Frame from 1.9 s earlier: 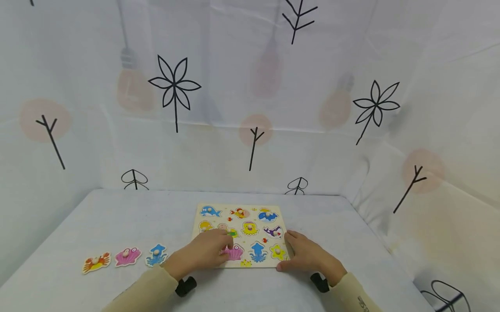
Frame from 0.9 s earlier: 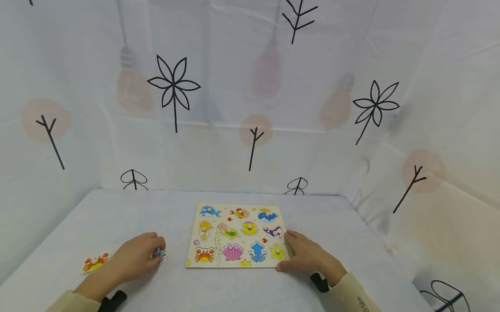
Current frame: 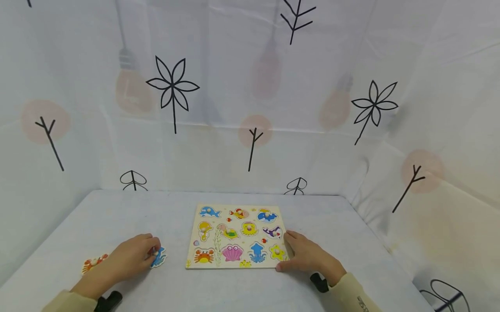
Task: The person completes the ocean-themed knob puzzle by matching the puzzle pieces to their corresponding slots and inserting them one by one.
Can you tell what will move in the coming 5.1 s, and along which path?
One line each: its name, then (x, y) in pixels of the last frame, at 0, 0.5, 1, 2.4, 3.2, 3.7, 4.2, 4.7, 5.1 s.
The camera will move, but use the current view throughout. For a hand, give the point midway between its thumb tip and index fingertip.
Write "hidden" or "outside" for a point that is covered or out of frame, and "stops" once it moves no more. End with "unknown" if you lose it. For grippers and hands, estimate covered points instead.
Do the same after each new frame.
blue squid puzzle piece: (158, 257) (158, 257) (176, 251) (258, 254) (259, 256) (258, 254) stops
left hand: (163, 258) (165, 256) (183, 250) (261, 253) (266, 252) (265, 251) (243, 257) (206, 259) (174, 261)

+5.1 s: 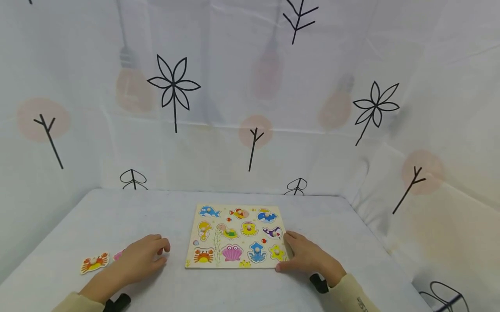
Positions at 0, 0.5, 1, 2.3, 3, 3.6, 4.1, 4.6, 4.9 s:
pink shell puzzle piece: (120, 256) (120, 256) (129, 257) (157, 252) (209, 251) (233, 253) stops
left hand: (174, 260) (143, 261) (133, 258) (161, 251) (215, 250) (236, 253) stops

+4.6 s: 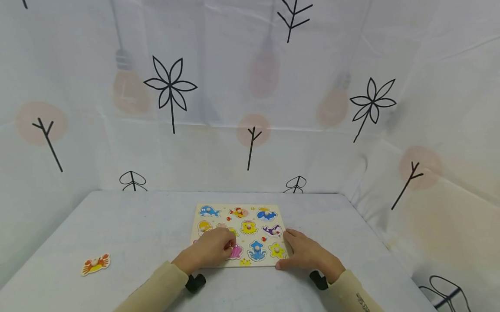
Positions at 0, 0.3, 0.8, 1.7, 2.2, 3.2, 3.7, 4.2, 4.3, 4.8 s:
left hand: (240, 252) (239, 252) (240, 252) (236, 250) (199, 253) (122, 257) (114, 260) (115, 260) (115, 260) (106, 263)

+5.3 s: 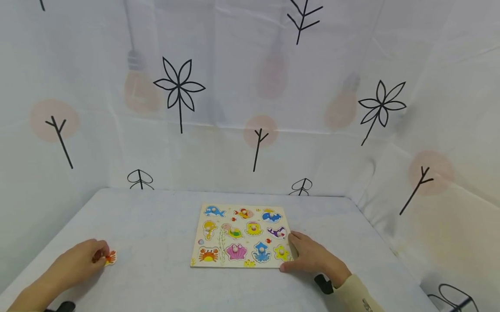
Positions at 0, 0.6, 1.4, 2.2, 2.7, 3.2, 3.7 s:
orange crab puzzle piece: (107, 258) (109, 257) (137, 249) (192, 248) (210, 252) stops
left hand: (111, 261) (112, 261) (142, 252) (197, 249) (213, 252) (216, 254) (217, 256)

